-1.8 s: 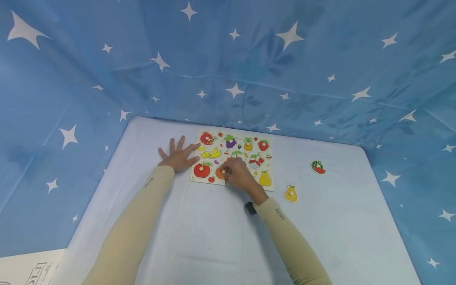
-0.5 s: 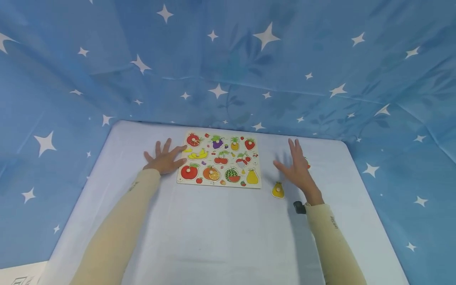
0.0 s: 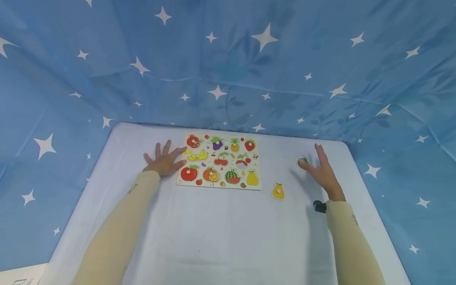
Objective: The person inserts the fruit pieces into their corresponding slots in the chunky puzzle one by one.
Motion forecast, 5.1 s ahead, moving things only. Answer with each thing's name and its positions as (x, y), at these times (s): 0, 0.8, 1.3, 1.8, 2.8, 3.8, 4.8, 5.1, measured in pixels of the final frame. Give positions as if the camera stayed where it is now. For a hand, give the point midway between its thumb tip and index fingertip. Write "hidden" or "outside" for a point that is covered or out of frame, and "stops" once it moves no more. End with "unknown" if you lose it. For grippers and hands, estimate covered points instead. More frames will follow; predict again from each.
watermelon puzzle piece: (303, 162) (303, 163) (304, 163) (303, 163) (264, 161) (233, 175) stops
right hand: (312, 153) (308, 162) (308, 162) (307, 163) (269, 160) (237, 174) (232, 177) (235, 166)

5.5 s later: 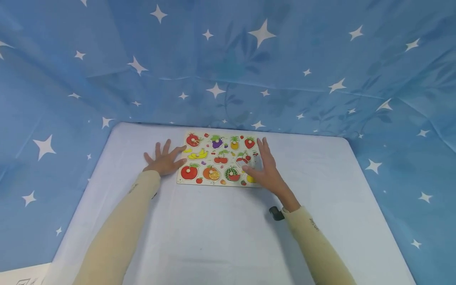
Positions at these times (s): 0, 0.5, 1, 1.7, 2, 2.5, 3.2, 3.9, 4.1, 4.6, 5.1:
yellow pear puzzle piece: (279, 189) (279, 189) (279, 189) (278, 189) (278, 189) (278, 189) (267, 181) (252, 177) stops
right hand: (254, 152) (288, 150) (301, 160) (281, 188) (281, 189) (282, 190) (271, 181) (255, 176) stops

